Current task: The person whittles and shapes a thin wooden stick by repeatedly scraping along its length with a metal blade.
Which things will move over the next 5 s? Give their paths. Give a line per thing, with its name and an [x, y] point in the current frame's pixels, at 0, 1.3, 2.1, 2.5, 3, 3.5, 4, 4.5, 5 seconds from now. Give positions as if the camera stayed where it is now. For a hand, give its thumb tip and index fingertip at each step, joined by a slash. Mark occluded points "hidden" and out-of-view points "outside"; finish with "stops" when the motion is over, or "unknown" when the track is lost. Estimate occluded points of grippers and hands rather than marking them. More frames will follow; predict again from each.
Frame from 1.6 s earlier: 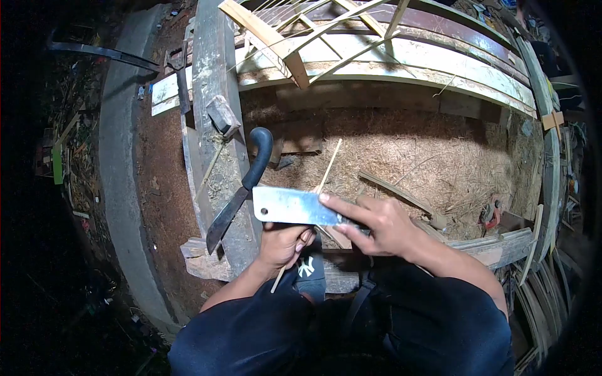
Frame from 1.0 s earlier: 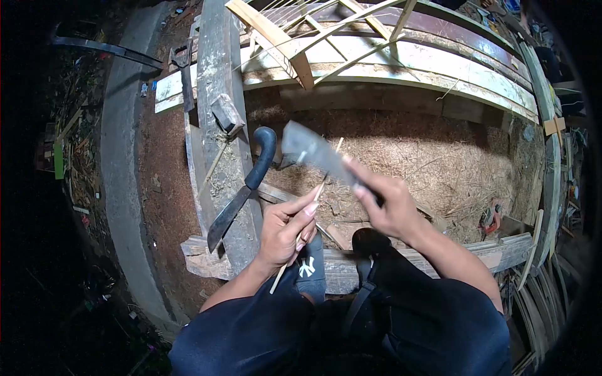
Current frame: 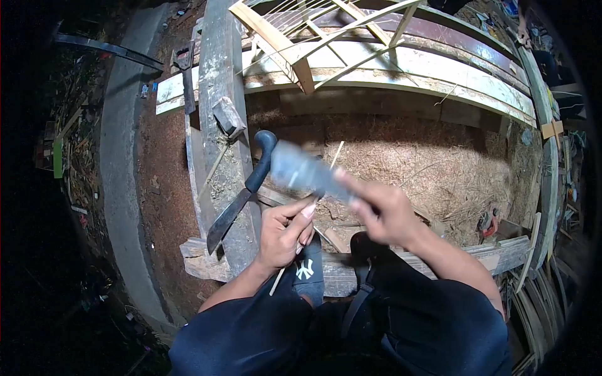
metal cleaver: [327, 183] [327, 184] [342, 158] [379, 139] [355, 148] [342, 171] [343, 164] [339, 170] [343, 162]
thin wooden stick: [308, 217] [309, 218] [306, 216] [304, 211] [309, 214] [316, 206] [307, 199] [305, 199] [306, 204]
left hand: [309, 210]/[319, 212] [312, 217]/[322, 202] [311, 214]/[318, 197] [305, 207]/[314, 185] [310, 216]/[322, 194] [313, 217]/[322, 197] [309, 204]/[314, 190] [308, 206]/[310, 200] [310, 209]/[312, 198]
right hand: [347, 210]/[336, 178] [351, 204]/[343, 171] [362, 185]/[354, 155] [374, 177]/[381, 144] [367, 186]/[365, 147] [358, 207]/[351, 174] [353, 209]/[345, 176] [354, 206]/[343, 171] [359, 199]/[350, 165]

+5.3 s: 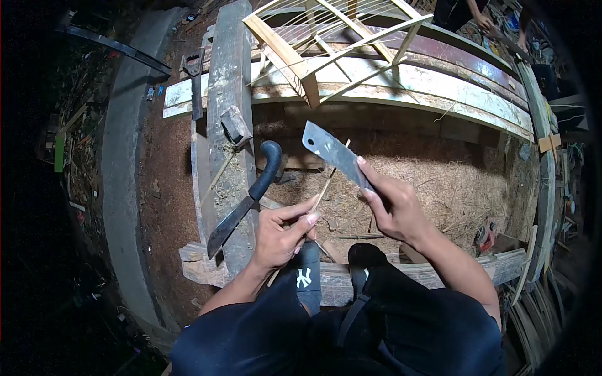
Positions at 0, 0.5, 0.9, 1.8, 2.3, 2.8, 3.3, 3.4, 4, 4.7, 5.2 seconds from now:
metal cleaver: [352, 166] [355, 165] [329, 209] [395, 147] [401, 149] [393, 160] [341, 204] [345, 191] [388, 157] [409, 168] [372, 197]
thin wooden stick: [311, 212] [313, 212] [312, 219] [318, 217] [327, 222] [325, 225] [318, 220] [317, 221] [319, 224] [313, 193] [305, 182]
left hand: [313, 218]/[318, 208] [315, 220]/[318, 205] [311, 216]/[314, 202] [315, 221]/[322, 207] [320, 227]/[330, 214] [330, 216]/[343, 205] [322, 220]/[324, 206] [325, 224]/[327, 198] [326, 222]/[335, 201] [280, 203]/[286, 193] [258, 147]/[267, 152]
right hand: [361, 204]/[356, 168] [363, 204]/[356, 170] [357, 219]/[346, 188] [384, 162]/[381, 146] [376, 164]/[377, 159] [396, 165]/[374, 153] [354, 224]/[343, 193] [350, 227]/[341, 195] [381, 176]/[385, 148] [389, 173]/[391, 155] [358, 216]/[356, 201]

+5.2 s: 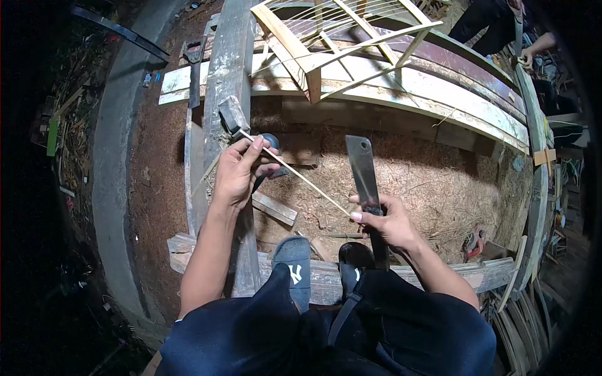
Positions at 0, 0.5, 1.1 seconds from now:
metal cleaver: [370, 197] [347, 202] [385, 180]
thin wooden stick: [303, 178] [314, 190] [372, 165]
left hand: [258, 138]/[266, 145] [286, 143]/[293, 143] [297, 180]/[308, 178]
right hand: [355, 215]/[353, 200] [338, 221]/[335, 216] [363, 186]/[365, 185]

